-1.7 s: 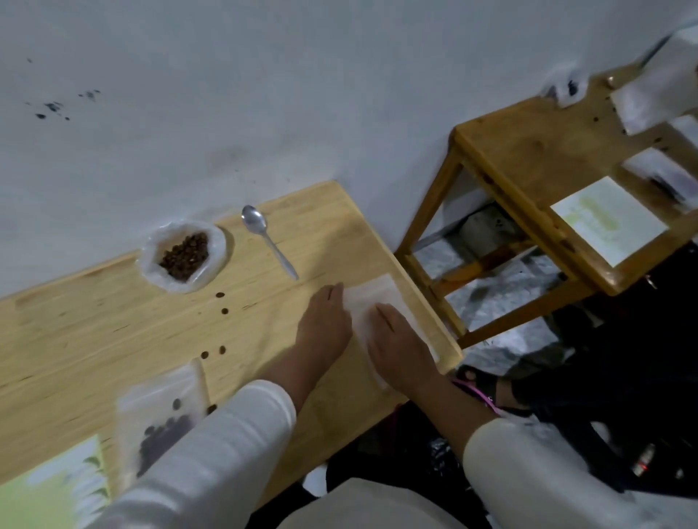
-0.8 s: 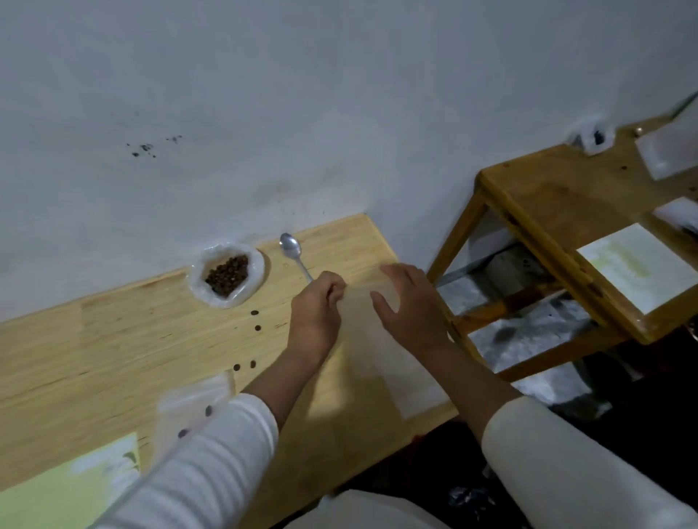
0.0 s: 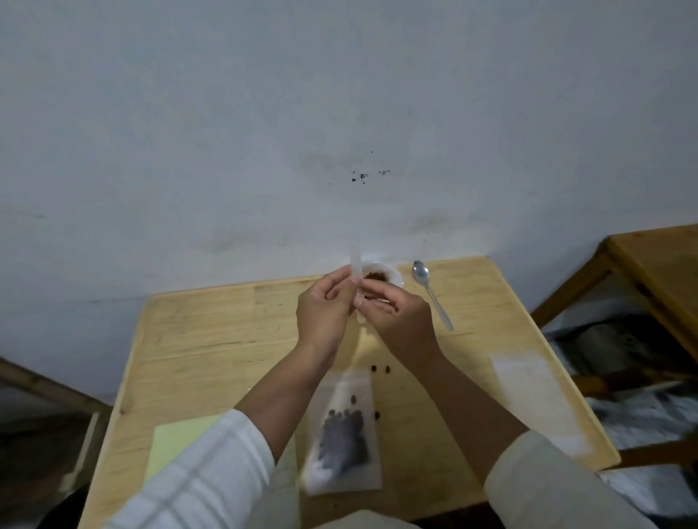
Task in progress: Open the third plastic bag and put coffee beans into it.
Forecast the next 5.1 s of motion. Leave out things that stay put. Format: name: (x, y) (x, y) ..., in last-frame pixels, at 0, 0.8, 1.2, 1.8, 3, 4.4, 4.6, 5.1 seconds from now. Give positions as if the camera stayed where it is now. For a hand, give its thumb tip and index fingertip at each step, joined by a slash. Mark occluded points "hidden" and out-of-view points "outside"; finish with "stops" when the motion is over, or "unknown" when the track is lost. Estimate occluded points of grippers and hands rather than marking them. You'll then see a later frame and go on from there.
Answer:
translucent zip bag: (357, 281) (371, 281) (362, 282) (357, 295) (345, 308) (347, 310) (351, 307) (352, 305)
metal spoon: (431, 292) (431, 292) (431, 292) (431, 292) (423, 290) (407, 274) (394, 272) (395, 281)
left hand: (357, 279)/(354, 268) (359, 270)/(358, 258) (335, 268)/(339, 259) (385, 321)/(344, 247) (372, 322)/(328, 278) (377, 312)/(327, 279) (380, 309)/(330, 276) (379, 309)/(331, 276)
right hand: (356, 298)/(359, 278) (373, 275)/(365, 264) (385, 276)/(374, 267) (375, 288)/(360, 279) (435, 315)/(427, 308) (423, 268)/(410, 271) (414, 258)/(402, 264) (417, 274)/(398, 285)

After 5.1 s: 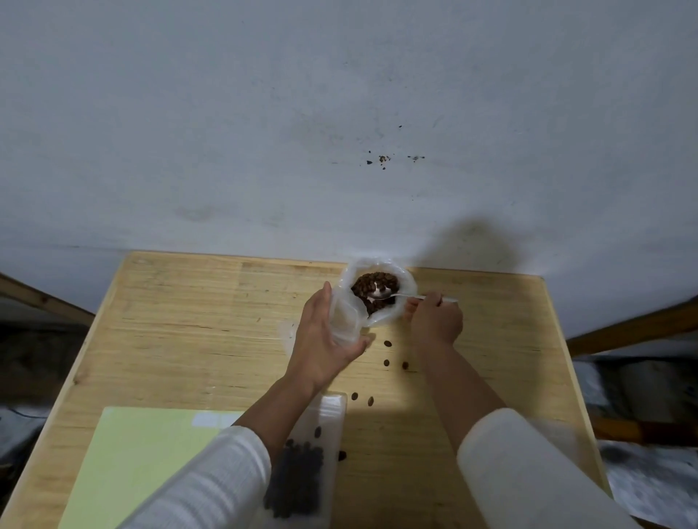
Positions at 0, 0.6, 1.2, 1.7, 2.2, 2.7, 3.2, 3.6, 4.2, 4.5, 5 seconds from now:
translucent zip bag: (342, 321) (339, 319) (344, 317) (340, 315) (343, 316) (344, 322) (354, 326) (369, 327) (339, 329) (304, 353) (272, 371)
metal spoon: (408, 296) (415, 288) (408, 292) (423, 287) (400, 305) (443, 324) (452, 316) stops
left hand: (375, 335)/(327, 276) (373, 334)/(325, 274) (374, 332)/(328, 274) (371, 331)/(323, 273) (375, 332)/(324, 271) (379, 344)/(330, 282) (394, 353)/(344, 284) (404, 364)/(349, 272) (298, 294)/(272, 261) (256, 305)/(263, 300) (210, 325)/(213, 321)
right hand: (439, 291)/(411, 300) (446, 279)/(425, 284) (441, 288)/(421, 295) (453, 282)/(434, 284) (424, 306)/(416, 301) (453, 344)/(457, 338) (461, 331)/(460, 330) (395, 312)/(385, 311) (378, 290)/(397, 281) (329, 322)/(325, 317) (272, 337)/(271, 339)

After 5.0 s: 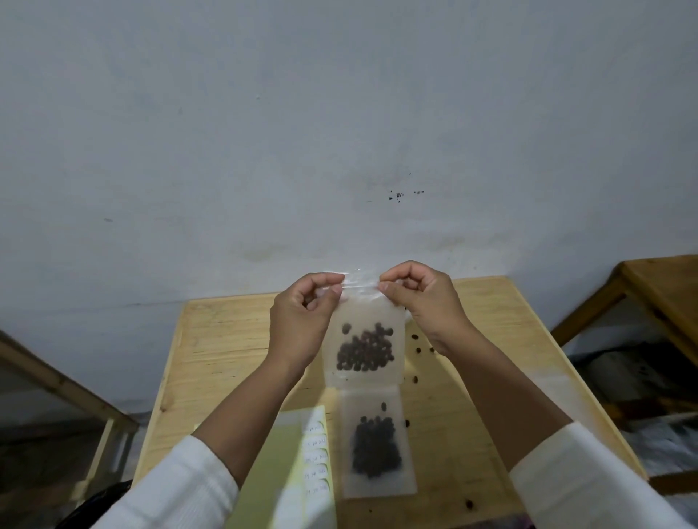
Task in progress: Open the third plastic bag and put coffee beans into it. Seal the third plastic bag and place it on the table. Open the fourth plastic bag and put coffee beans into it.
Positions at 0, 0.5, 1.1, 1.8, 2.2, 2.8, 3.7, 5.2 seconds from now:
translucent zip bag: (363, 332) (361, 350) (375, 420) (369, 427) (377, 422) stops
translucent zip bag: (565, 399) (565, 399) (565, 399) (565, 399) (565, 399) (531, 405) (520, 375) (406, 300)
left hand: (338, 286)/(344, 279) (358, 302)/(354, 303) (357, 400)/(352, 379) (361, 418)/(357, 433) (446, 386)/(440, 364) (523, 383)/(513, 365) (526, 335)/(528, 321) (406, 291)/(407, 285)
right hand: (377, 286)/(380, 284) (361, 305)/(367, 304) (384, 394)/(387, 382) (374, 424)/(378, 420) (487, 391)/(494, 370) (555, 425)/(551, 410) (568, 340)/(565, 329) (419, 296)/(410, 288)

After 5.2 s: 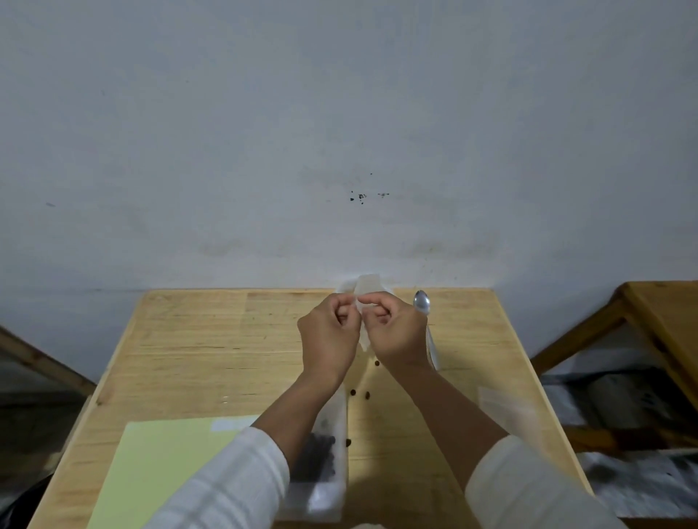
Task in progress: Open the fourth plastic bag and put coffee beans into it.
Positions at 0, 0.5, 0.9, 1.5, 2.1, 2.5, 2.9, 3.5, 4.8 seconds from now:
translucent zip bag: (365, 309) (351, 309) (346, 319) (325, 319) (335, 322) (338, 318) (338, 316) stops
metal spoon: (426, 325) (426, 325) (426, 325) (427, 320) (413, 294) (395, 310) (384, 312) (397, 287) (399, 304)
left hand: (352, 303)/(356, 295) (378, 338)/(349, 274) (362, 342)/(341, 282) (351, 344)/(311, 291) (365, 341)/(320, 296) (366, 338)/(321, 294) (365, 332)/(324, 291) (369, 329)/(326, 288) (364, 328)/(324, 285)
right hand: (367, 309)/(358, 299) (376, 302)/(367, 291) (368, 308)/(354, 301) (436, 346)/(431, 340) (412, 313)/(411, 300) (411, 296)/(397, 302) (399, 308)/(390, 306) (422, 272)/(405, 278) (419, 301)/(407, 301)

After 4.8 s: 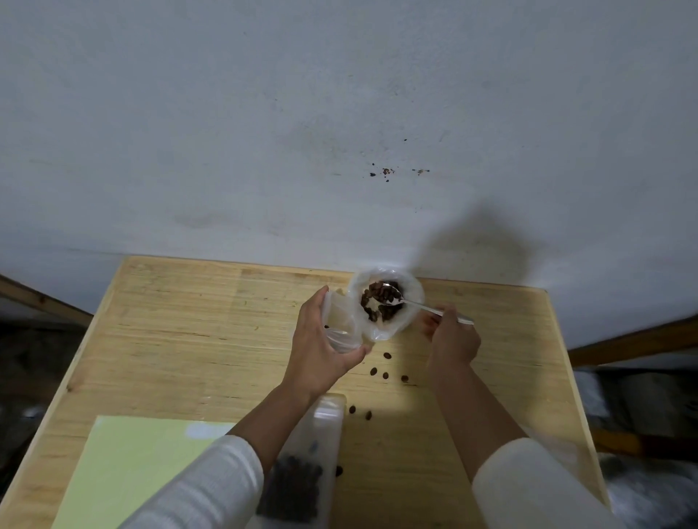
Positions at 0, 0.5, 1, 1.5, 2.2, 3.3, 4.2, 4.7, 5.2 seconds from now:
translucent zip bag: (341, 323) (348, 320) (347, 323) (345, 322) (344, 318) (381, 359) (313, 403) (243, 458) (225, 468)
metal spoon: (423, 307) (406, 300) (425, 312) (423, 301) (397, 313) (483, 334) hidden hidden hidden
left hand: (373, 345)/(327, 282) (377, 345)/(330, 281) (378, 347)/(332, 282) (376, 346)/(331, 282) (377, 339)/(323, 276) (422, 385)/(366, 313) (286, 348)/(276, 345) (215, 388)/(208, 393) (203, 407)/(192, 411)
right hand: (449, 309)/(433, 308) (443, 284)/(423, 294) (458, 305)/(441, 315) (443, 301)/(433, 304) (428, 299)/(417, 302) (484, 354)/(482, 355) (361, 369)/(363, 339) (299, 419)/(280, 436) (264, 429)/(258, 446)

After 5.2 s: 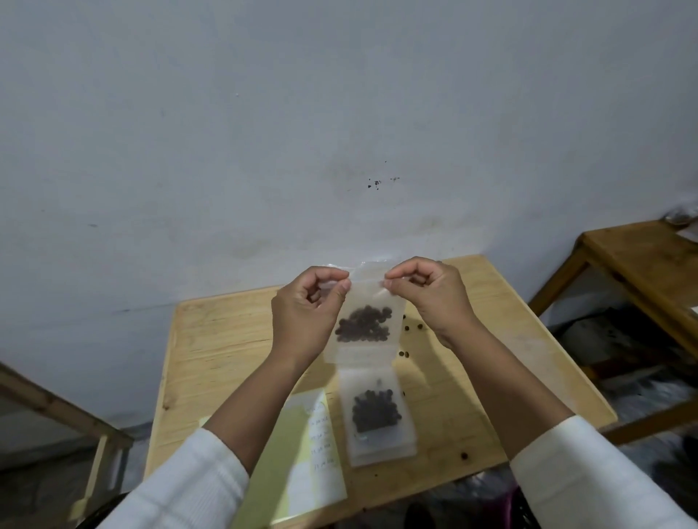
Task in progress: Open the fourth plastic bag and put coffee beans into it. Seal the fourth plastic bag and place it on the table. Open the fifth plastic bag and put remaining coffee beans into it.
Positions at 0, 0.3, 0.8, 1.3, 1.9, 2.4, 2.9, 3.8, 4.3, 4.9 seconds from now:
translucent zip bag: (364, 316) (364, 339) (366, 359) (369, 388) (367, 392) (409, 383) stops
translucent zip bag: (548, 365) (548, 365) (548, 365) (548, 365) (548, 365) (548, 365) (507, 378) (449, 306) (390, 270) (397, 263)
left hand: (348, 280)/(348, 276) (356, 295)/(354, 291) (347, 303)/(346, 300) (360, 383)/(348, 359) (361, 393)/(357, 397) (428, 346)/(423, 324) (509, 349)/(493, 324) (448, 269)/(445, 259) (396, 256)/(389, 252) (405, 246)/(403, 240)
right hand: (381, 283)/(387, 277) (367, 296)/(373, 292) (370, 327)/(367, 315) (380, 372)/(382, 361) (371, 393)/(377, 391) (466, 347)/(474, 333) (534, 363)/(533, 359) (482, 277)/(476, 276) (403, 273)/(399, 258) (411, 257)/(410, 256)

